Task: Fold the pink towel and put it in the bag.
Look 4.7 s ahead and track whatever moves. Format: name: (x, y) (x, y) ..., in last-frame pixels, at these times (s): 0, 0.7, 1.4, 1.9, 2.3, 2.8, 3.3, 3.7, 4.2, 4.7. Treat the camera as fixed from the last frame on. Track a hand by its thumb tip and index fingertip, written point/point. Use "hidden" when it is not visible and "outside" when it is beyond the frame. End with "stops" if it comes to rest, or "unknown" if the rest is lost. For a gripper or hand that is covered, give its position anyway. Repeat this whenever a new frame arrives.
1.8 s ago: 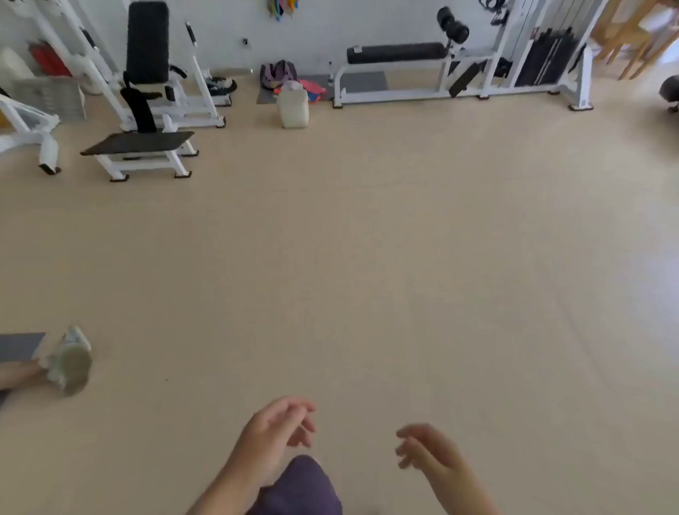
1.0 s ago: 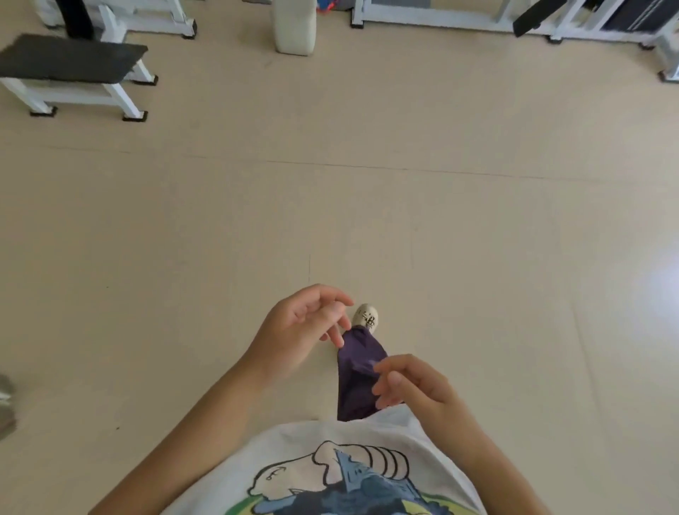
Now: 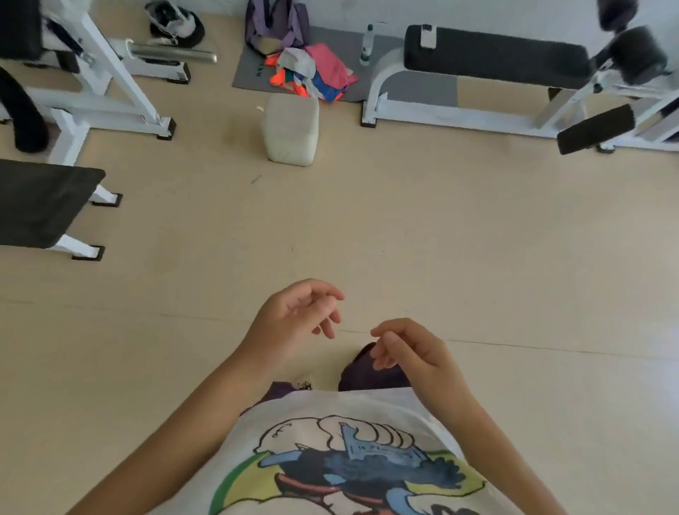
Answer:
pink towel: (330, 66) (330, 66) (330, 66) (330, 66) (330, 66) (330, 66) (324, 52) outside outside outside
left hand: (330, 302)/(344, 302) (378, 30)/(389, 20) outside outside outside (305, 37)/(305, 40) (307, 42)/(307, 42) outside outside outside
right hand: (386, 335)/(374, 336) outside outside outside outside (313, 42)/(314, 41) (316, 43)/(317, 46) outside outside outside

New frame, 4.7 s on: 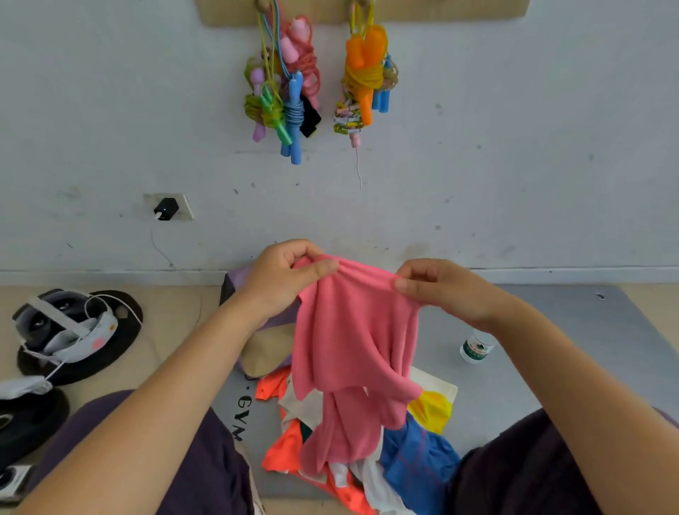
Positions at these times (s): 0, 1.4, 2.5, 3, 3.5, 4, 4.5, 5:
pink towel: (355, 329) (385, 353) (365, 354) (336, 352) (364, 372) (371, 393) (345, 355) (362, 374)
left hand: (335, 262)/(328, 268) (382, 324)/(377, 310) (345, 289)/(344, 274) (329, 288)/(328, 294) (354, 336)/(362, 306) (348, 346)/(349, 341) (330, 300)/(333, 303) (346, 304)/(349, 305)
right hand: (393, 286)/(396, 296) (369, 310)/(367, 318) (375, 321)/(372, 327) (384, 319)/(394, 332) (372, 329)/(355, 302) (375, 329)/(378, 334) (378, 317)/(376, 309) (370, 337)/(375, 340)

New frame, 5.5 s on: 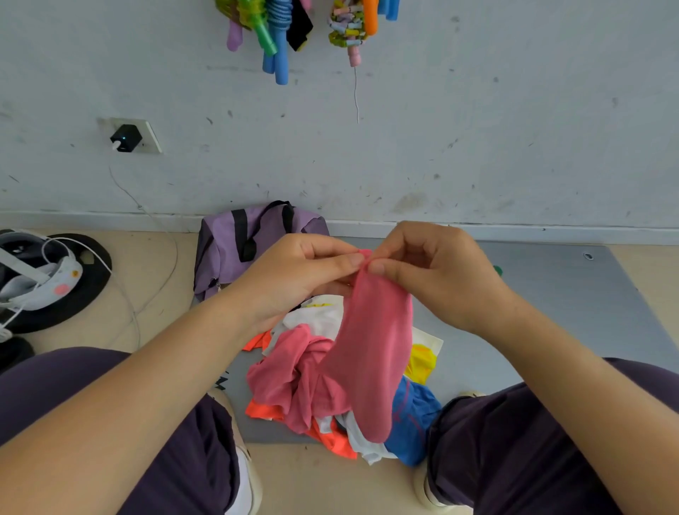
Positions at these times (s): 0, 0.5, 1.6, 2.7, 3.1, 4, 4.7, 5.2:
pink towel: (371, 342) (357, 337) (343, 285) (345, 258) (341, 285) (361, 315) (362, 275) (355, 285)
left hand: (361, 260)/(372, 263) (371, 272)/(377, 264) (284, 211)/(292, 211) (259, 186)/(260, 196) (305, 231)/(308, 231) (373, 269)/(372, 261) (315, 250)/(317, 246) (319, 213)/(325, 222)
right hand: (371, 265)/(374, 266) (371, 262)/(378, 261) (405, 277)/(413, 275) (419, 229)/(432, 245) (394, 267)/(384, 267) (367, 274)/(383, 271) (411, 255)/(412, 249) (414, 228)/(416, 241)

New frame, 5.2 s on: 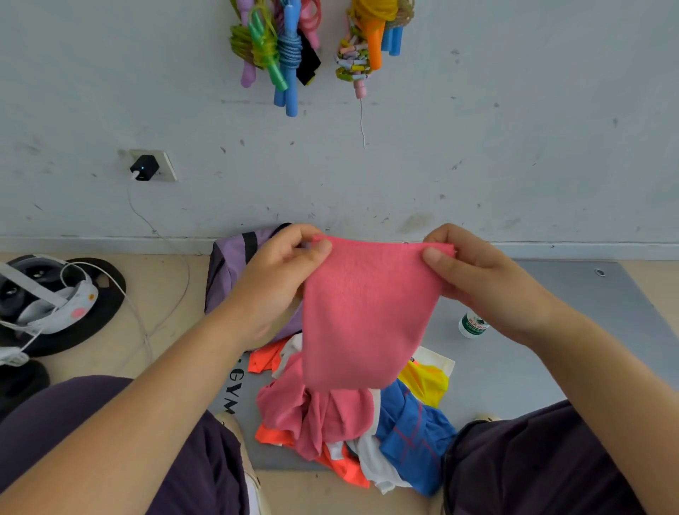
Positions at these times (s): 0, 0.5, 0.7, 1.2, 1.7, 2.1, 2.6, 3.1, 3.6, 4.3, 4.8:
pink towel: (366, 310) (366, 303) (368, 288) (368, 280) (365, 311) (385, 322) (371, 301) (369, 288) (391, 274) (315, 215) (287, 291)
left hand: (330, 240)/(336, 249) (342, 267)/(356, 260) (340, 259)/(346, 246) (334, 268)/(340, 232) (332, 262)/(331, 250) (354, 257)/(371, 260) (333, 242)/(330, 239) (345, 276)/(337, 266) (352, 267)/(353, 278) (312, 220)/(315, 220) (257, 306)/(257, 308)
right hand: (423, 254)/(425, 266) (406, 271)/(385, 264) (411, 255)/(405, 236) (412, 269)/(410, 232) (411, 265)/(412, 258) (434, 232)/(427, 245) (415, 265)/(407, 224) (412, 277)/(407, 271) (404, 261)/(413, 264) (313, 204)/(306, 209) (279, 289)/(285, 289)

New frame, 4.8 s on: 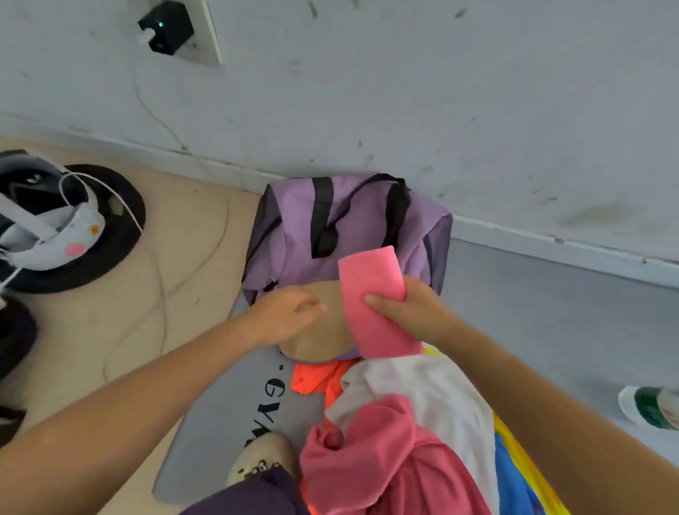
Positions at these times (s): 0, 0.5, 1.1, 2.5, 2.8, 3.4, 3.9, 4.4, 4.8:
pink towel: (377, 303) (424, 286) (484, 283) (361, 282) (358, 305) (329, 305) (320, 297) (327, 281) (308, 279)
purple duffel bag: (339, 253) (350, 242) (398, 339) (377, 295) (376, 296) (369, 296) (368, 293) (370, 287) (371, 286)
left hand: (321, 309)/(319, 307) (310, 277)/(287, 248) (351, 289)/(315, 247) (340, 356)/(334, 322) (335, 356)/(322, 319) (321, 337)/(304, 290) (308, 306)/(298, 278) (310, 278)/(293, 237) (319, 304)/(304, 249)
right hand: (364, 298)/(372, 297) (416, 275)/(427, 272) (471, 273)/(490, 282) (354, 280)/(377, 262) (350, 305)/(363, 294) (320, 306)/(323, 297) (325, 303)/(332, 305) (323, 280)/(332, 281) (305, 290)/(304, 286)

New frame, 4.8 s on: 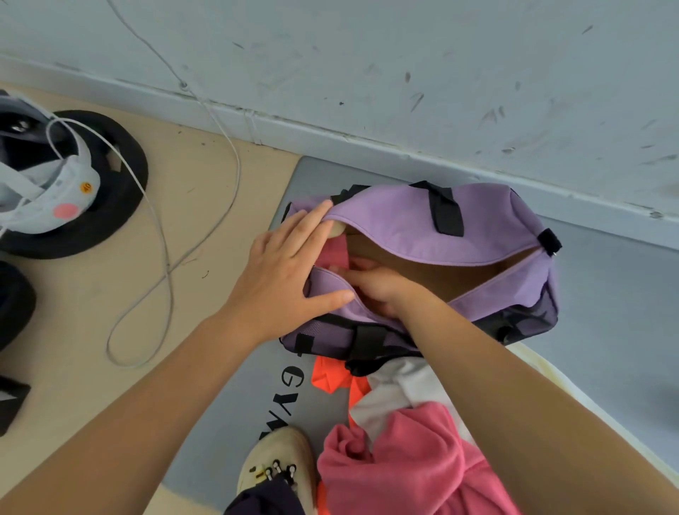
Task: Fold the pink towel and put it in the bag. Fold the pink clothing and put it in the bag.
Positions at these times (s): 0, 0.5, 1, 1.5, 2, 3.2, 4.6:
pink clothing: (408, 467) (408, 467) (408, 467) (408, 467) (437, 503) hidden hidden
purple duffel bag: (419, 271) (449, 283) (522, 254) (614, 327) stops
left hand: (350, 291)/(330, 219) (412, 293)/(394, 251) (395, 196)/(377, 149) (454, 430)/(426, 389) (510, 495)/(492, 448) unknown
right hand: (329, 268)/(328, 263) (491, 225)/(499, 193) (553, 212)/(582, 169) (463, 435)/(480, 414) (497, 469)/(507, 469) unknown

